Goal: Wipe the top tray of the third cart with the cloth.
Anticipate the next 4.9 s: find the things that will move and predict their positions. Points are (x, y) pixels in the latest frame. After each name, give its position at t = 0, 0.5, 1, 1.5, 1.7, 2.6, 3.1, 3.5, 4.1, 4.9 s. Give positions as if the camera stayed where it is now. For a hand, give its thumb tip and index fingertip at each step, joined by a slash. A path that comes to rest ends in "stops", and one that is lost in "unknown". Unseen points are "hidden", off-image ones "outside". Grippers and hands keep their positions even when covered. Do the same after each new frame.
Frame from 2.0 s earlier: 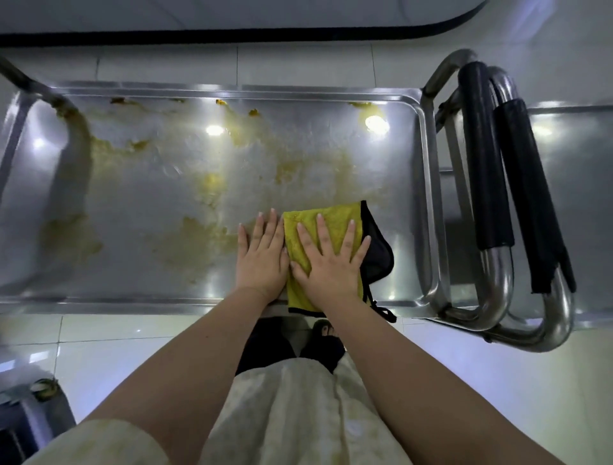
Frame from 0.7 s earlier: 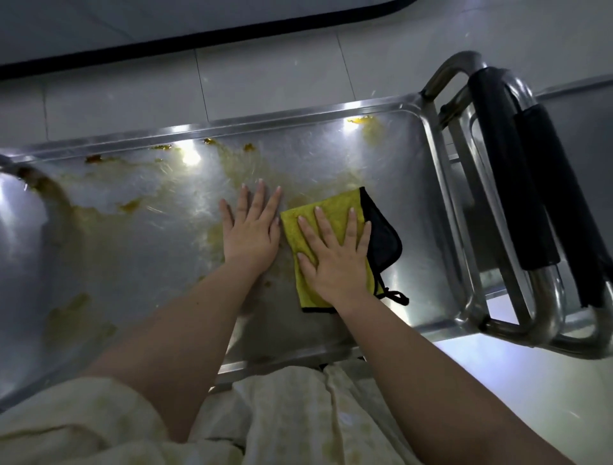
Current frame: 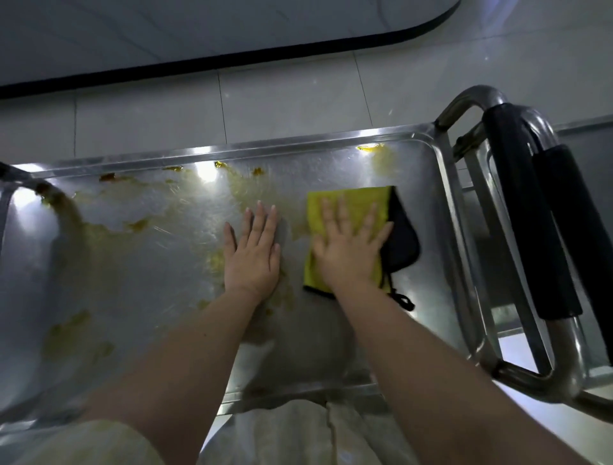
yellow and black cloth: (359, 238) (445, 208) (333, 214) (396, 174) (310, 189) (284, 189) (414, 185) (299, 208) (301, 207) (285, 252)
left hand: (273, 243)/(269, 208) (281, 240)/(275, 207) (272, 200)/(269, 171) (272, 195)/(266, 167) (266, 195)/(248, 169) (236, 197)/(227, 169) (237, 206)/(235, 177) (221, 236)/(217, 206) stops
right hand: (316, 234)/(327, 200) (416, 189)/(435, 170) (290, 219)/(293, 187) (358, 164)/(375, 139) (271, 199)/(269, 170) (245, 195)/(248, 167) (380, 169)/(400, 151) (253, 223)/(255, 193) (312, 185)/(320, 181) (246, 289)/(245, 253)

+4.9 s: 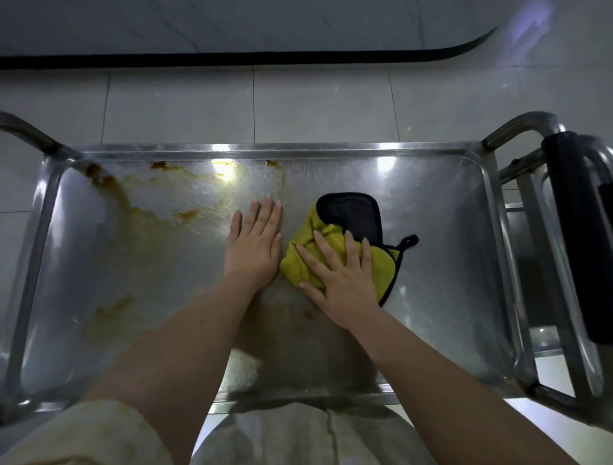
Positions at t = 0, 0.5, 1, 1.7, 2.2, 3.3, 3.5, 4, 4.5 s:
yellow and black cloth: (342, 251) (343, 242) (342, 191) (345, 304) (343, 186) (370, 270) (384, 335) (403, 197) (432, 324)
left hand: (275, 232)/(273, 201) (278, 232)/(276, 201) (279, 222)/(272, 193) (280, 245)/(279, 217) (277, 263)/(276, 234) (287, 265)/(280, 234) (304, 262)/(297, 232) (327, 249)/(325, 219) (330, 245)/(327, 215)
right hand: (301, 284)/(301, 248) (298, 234)/(315, 198) (298, 192)/(316, 159) (299, 317)/(313, 275) (305, 188)/(321, 161) (328, 280)/(342, 243) (343, 356)/(352, 314) (369, 194)/(380, 169) (391, 341)/(400, 302)

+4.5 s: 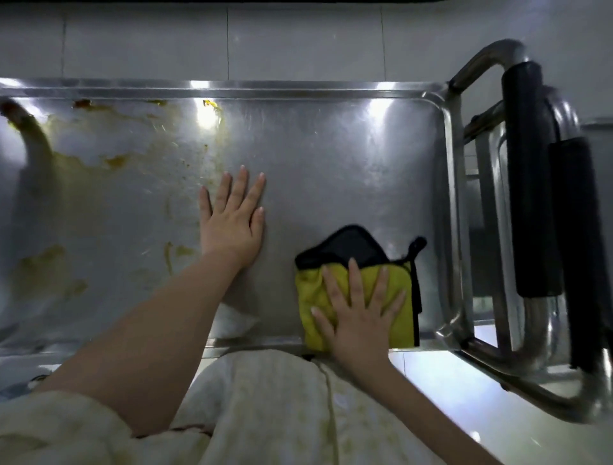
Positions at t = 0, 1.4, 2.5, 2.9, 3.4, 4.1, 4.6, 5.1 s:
yellow and black cloth: (358, 291) (407, 178) (280, 300) (225, 321) (232, 202) (215, 244) (209, 181) (209, 165)
left hand: (257, 208)/(256, 174) (298, 211)/(302, 179) (151, 231)/(159, 199) (145, 240)/(151, 208) (151, 228)/(155, 194) (140, 197)/(140, 164) stops
right hand: (315, 307)/(328, 269) (367, 172)/(382, 144) (240, 293)/(263, 258) (185, 320)/(203, 283) (186, 207)/(210, 174) (173, 252)/(187, 216) (166, 194)/(181, 159) (167, 159)/(185, 132)

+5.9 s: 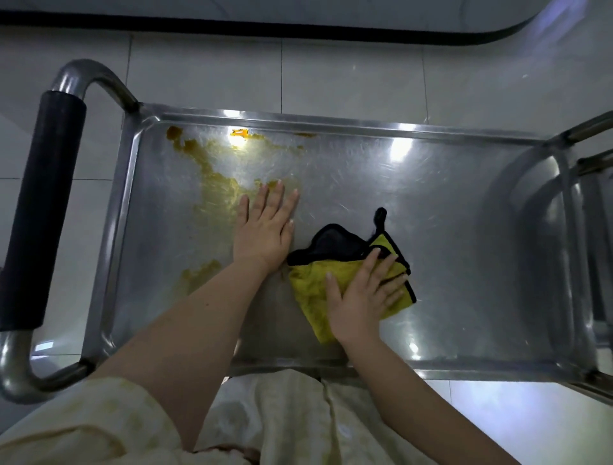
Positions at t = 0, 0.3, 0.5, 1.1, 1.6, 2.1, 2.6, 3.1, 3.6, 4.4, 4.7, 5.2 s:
yellow and black cloth: (350, 281) (331, 247) (330, 247) (311, 254) (369, 281) (352, 294) (389, 309) (351, 313) (354, 308) (382, 237) (274, 216) (374, 198)
left hand: (288, 218)/(291, 189) (272, 218)/(277, 188) (250, 217)/(246, 186) (251, 215)/(248, 186) (254, 215)/(253, 186) (238, 300)/(241, 268) (238, 307)/(242, 275) (231, 303)/(235, 271) (195, 239)/(198, 208) (191, 231)/(196, 201) (192, 231)/(194, 200) (191, 229)/(185, 196)
right hand: (329, 269)/(377, 247) (305, 243)/(313, 203) (299, 237)/(323, 206) (277, 255)/(294, 215) (345, 273)/(363, 242) (312, 296)/(325, 265) (385, 315)/(403, 284) (319, 315)/(341, 280) (320, 304)/(350, 269) (350, 230)/(375, 208) (238, 219)/(253, 196) (349, 191)/(366, 175)

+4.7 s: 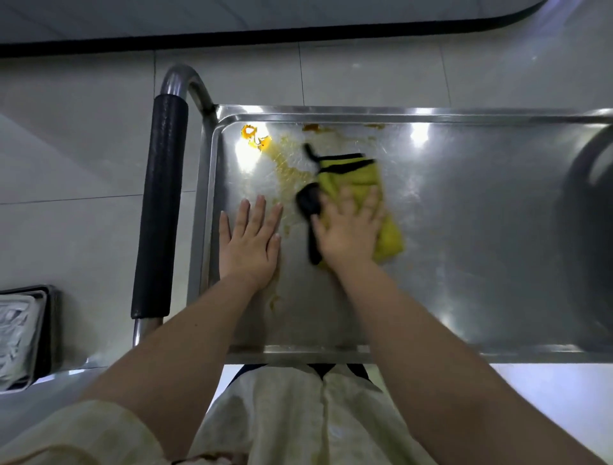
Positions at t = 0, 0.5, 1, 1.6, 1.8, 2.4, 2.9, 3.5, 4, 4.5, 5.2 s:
yellow and black cloth: (349, 211) (446, 186) (450, 180) (307, 151) (414, 149) (392, 152) (262, 140) (272, 232) (266, 264) (266, 160) (269, 289)
left hand: (273, 231)/(271, 201) (272, 229)/(266, 197) (265, 181)/(263, 152) (263, 182)/(242, 148) (266, 179)/(249, 147) (258, 209)/(244, 178) (254, 208)/(231, 179) (274, 197)/(273, 171) (305, 261)/(285, 225) (306, 144)/(287, 113) (306, 277)/(288, 241)
right hand: (315, 217)/(324, 194) (420, 181)/(433, 163) (424, 172)/(435, 155) (281, 167)/(278, 144) (389, 152)/(400, 131) (360, 154)/(371, 137) (232, 156)/(228, 137) (303, 217)/(296, 205) (332, 200)/(336, 174) (334, 200)/(338, 172) (334, 209)/(342, 180)

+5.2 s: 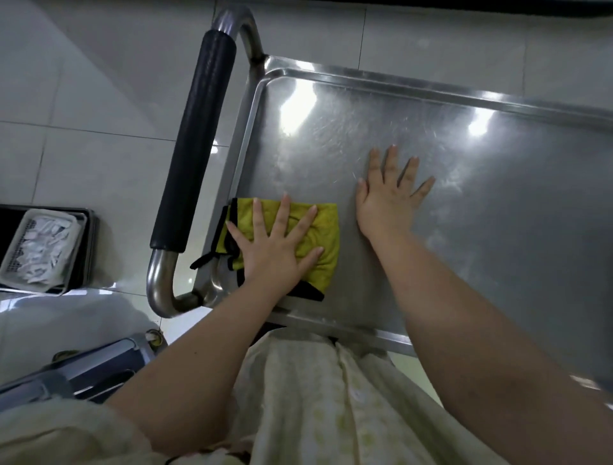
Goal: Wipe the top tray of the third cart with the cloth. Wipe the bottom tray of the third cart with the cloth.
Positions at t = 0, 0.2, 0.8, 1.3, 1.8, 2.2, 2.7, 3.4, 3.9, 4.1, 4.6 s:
yellow and black cloth: (282, 247) (281, 245) (252, 247) (299, 301) (367, 301) (388, 287) (426, 133) (433, 276) (442, 283) (474, 289) outside
left hand: (320, 244)/(309, 204) (321, 242)/(308, 204) (293, 249)/(281, 209) (343, 304)/(327, 259) (414, 303)/(399, 257) (435, 288)/(423, 243) (482, 126)/(470, 88) (470, 273)/(472, 236) (413, 250)/(405, 238) (438, 259)/(429, 241) (521, 431)/(564, 461)
right hand: (364, 182)/(378, 153) (353, 246)/(365, 214) (355, 279)/(367, 247) (377, 280)/(383, 248) (431, 262)/(442, 226) (456, 214)/(466, 183) (459, 212)/(470, 185) (482, 226)/(485, 208) (481, 263)/(499, 252) (521, 281)/(551, 258) outside

